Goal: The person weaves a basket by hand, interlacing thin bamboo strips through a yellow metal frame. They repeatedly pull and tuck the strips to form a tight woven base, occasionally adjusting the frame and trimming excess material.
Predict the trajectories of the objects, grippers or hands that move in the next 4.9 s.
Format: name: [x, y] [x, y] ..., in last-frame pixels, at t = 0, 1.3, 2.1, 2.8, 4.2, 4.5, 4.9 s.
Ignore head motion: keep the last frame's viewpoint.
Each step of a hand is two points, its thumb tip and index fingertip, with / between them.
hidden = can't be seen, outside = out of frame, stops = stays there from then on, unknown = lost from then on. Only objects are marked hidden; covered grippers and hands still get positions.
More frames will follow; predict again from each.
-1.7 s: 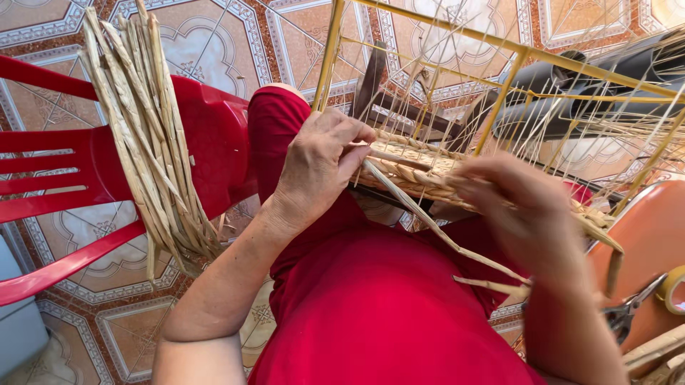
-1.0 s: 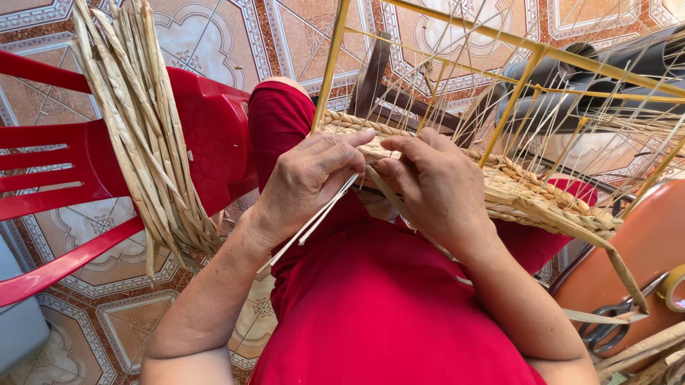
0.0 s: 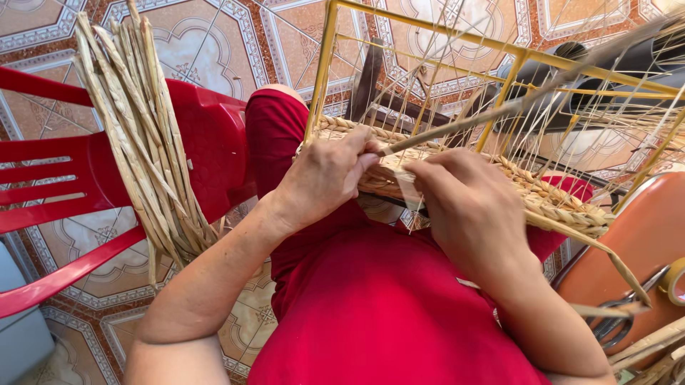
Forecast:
left hand: [376, 154]/[373, 147] [386, 162]/[392, 152] [391, 154]/[395, 150] [408, 164]/[404, 160] [419, 172]/[413, 166] [405, 167]/[405, 165] [426, 164]/[427, 162]
right hand: [417, 177]/[414, 156] [405, 192]/[412, 175] [460, 154]/[456, 148] [417, 183]/[422, 172] [458, 175]/[463, 165] [430, 165]/[434, 142] [466, 185]/[479, 165]

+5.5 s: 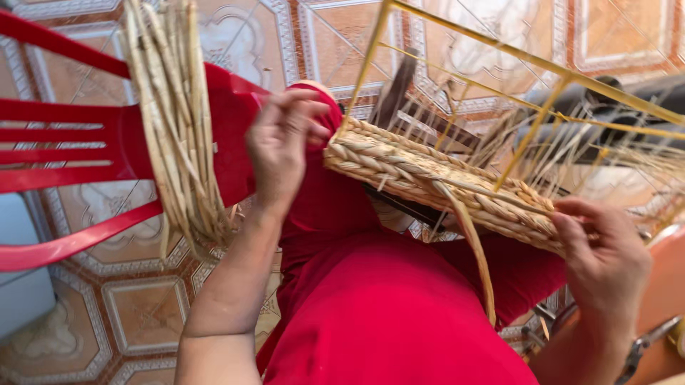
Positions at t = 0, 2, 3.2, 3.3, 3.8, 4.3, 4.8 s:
woven basket with yellow metal frame: [482, 150] [511, 172] [513, 169] stops
long dried fiber strand: hidden hidden [619, 304] [621, 302] [526, 226] [604, 220] [627, 268]
left hand: [304, 110]/[311, 103] [430, 201]/[438, 185] [437, 204]/[446, 200] [440, 196]/[443, 189] [458, 192]/[461, 176] [453, 188]/[455, 179] [465, 188]/[463, 188]

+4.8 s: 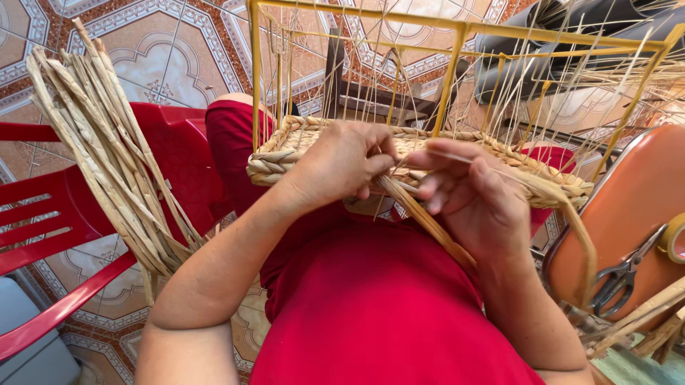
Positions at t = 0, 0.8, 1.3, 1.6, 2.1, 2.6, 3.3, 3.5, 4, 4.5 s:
long dried fiber strand: [551, 192] [497, 144] [502, 154] [502, 145] [491, 188] [473, 212] [497, 235] [439, 189] [487, 187] [487, 201]
left hand: [390, 159]/[389, 159] [382, 157]/[379, 159] [380, 156]/[381, 157] [379, 158]/[383, 157] [384, 157]/[384, 158] [395, 168]/[401, 163] [397, 151]/[386, 126] [389, 149]/[386, 125] [388, 160]/[393, 150] [378, 159]/[374, 163]
right hand: [480, 168]/[448, 148] [417, 173]/[427, 153] [406, 168]/[429, 153] [389, 176]/[398, 163] [428, 189]/[416, 184] [448, 202]/[463, 166] [409, 223]/[425, 203] [446, 216]/[444, 187] [527, 198]/[519, 167] [557, 217]/[563, 187]

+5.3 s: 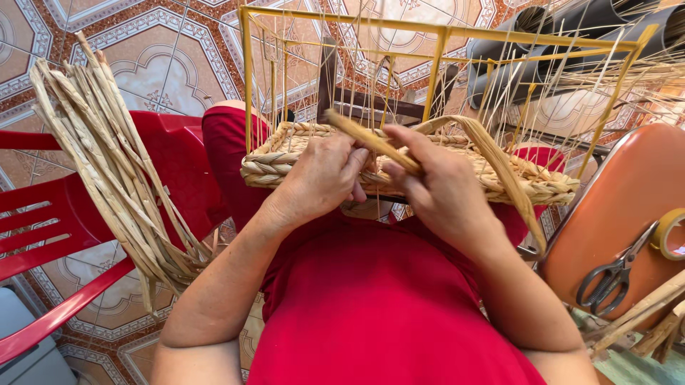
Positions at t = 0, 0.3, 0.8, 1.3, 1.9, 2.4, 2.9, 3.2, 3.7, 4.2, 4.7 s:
long dried fiber strand: [492, 155] [491, 143] [513, 135] [557, 191] [559, 201] [547, 250] [558, 245] [557, 238] [549, 237] stops
left hand: [365, 148]/[365, 158] [365, 154]/[368, 149] [361, 164]/[369, 161] [360, 167]/[371, 162] [377, 183]/[375, 173] [351, 196]/[361, 191] [370, 201]/[366, 169] [381, 197]/[384, 180] [367, 165]/[363, 154] [355, 185]/[351, 180] [359, 165]/[350, 158]
right hand: [390, 166]/[393, 129] [377, 156]/[380, 125] [464, 143]/[465, 105] [593, 200]/[605, 162] [611, 256]/[622, 243] [426, 197]/[436, 180] [441, 199]/[450, 170] [415, 214]/[420, 184] [395, 171]/[399, 162] [377, 172]/[372, 152] [374, 178]/[384, 168]

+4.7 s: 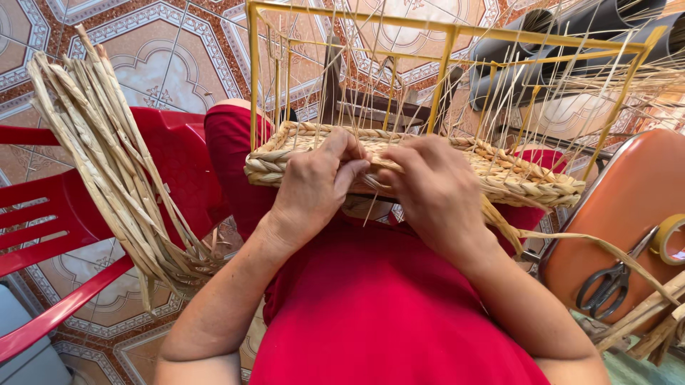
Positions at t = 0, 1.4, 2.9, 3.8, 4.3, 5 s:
long dried fiber strand: [562, 236] [573, 189] [472, 155] [506, 196] [474, 196] [556, 139]
left hand: [366, 160]/[356, 152] [382, 167]/[377, 164] [391, 162]/[393, 156] [393, 150]/[379, 123] [394, 171]/[397, 152] [390, 163]/[396, 147]
right hand: [381, 174]/[392, 164] [461, 193]/[458, 182] [480, 164]/[490, 125] [429, 227]/[428, 185] [476, 217]/[478, 186] [453, 135]/[448, 132]

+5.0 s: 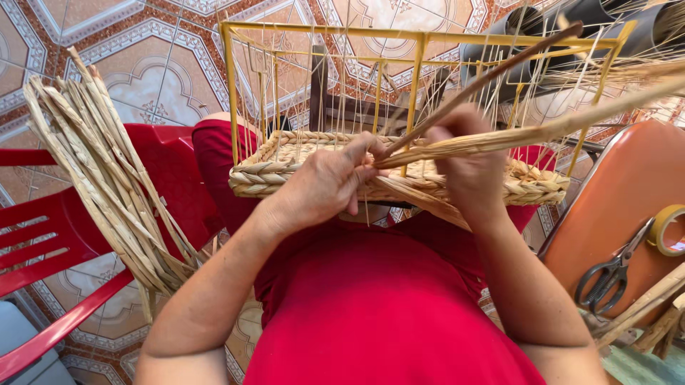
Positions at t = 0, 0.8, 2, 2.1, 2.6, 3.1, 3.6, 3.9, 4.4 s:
woven basket with yellow metal frame: [401, 128] [408, 132] [416, 131] [411, 127] stops
long dried fiber strand: [535, 134] [455, 201] [508, 86] [509, 65] [491, 93] [399, 63] [401, 81] [402, 86] [398, 89]
left hand: [374, 166]/[380, 150] [393, 151]/[397, 147] [406, 182]/[398, 179] [400, 164]/[390, 165] [405, 156]/[402, 157] [376, 113]/[384, 104] [397, 186]/[393, 151] [396, 203]/[403, 146] [396, 200]/[401, 150]
right hand: [435, 135]/[429, 132] [444, 197]/[452, 189] [401, 135]/[403, 121] [411, 131]/[407, 121] [435, 98]/[423, 94] [471, 150]/[460, 137] [469, 183]/[465, 150] [501, 153]/[491, 149] [501, 188]/[489, 181]

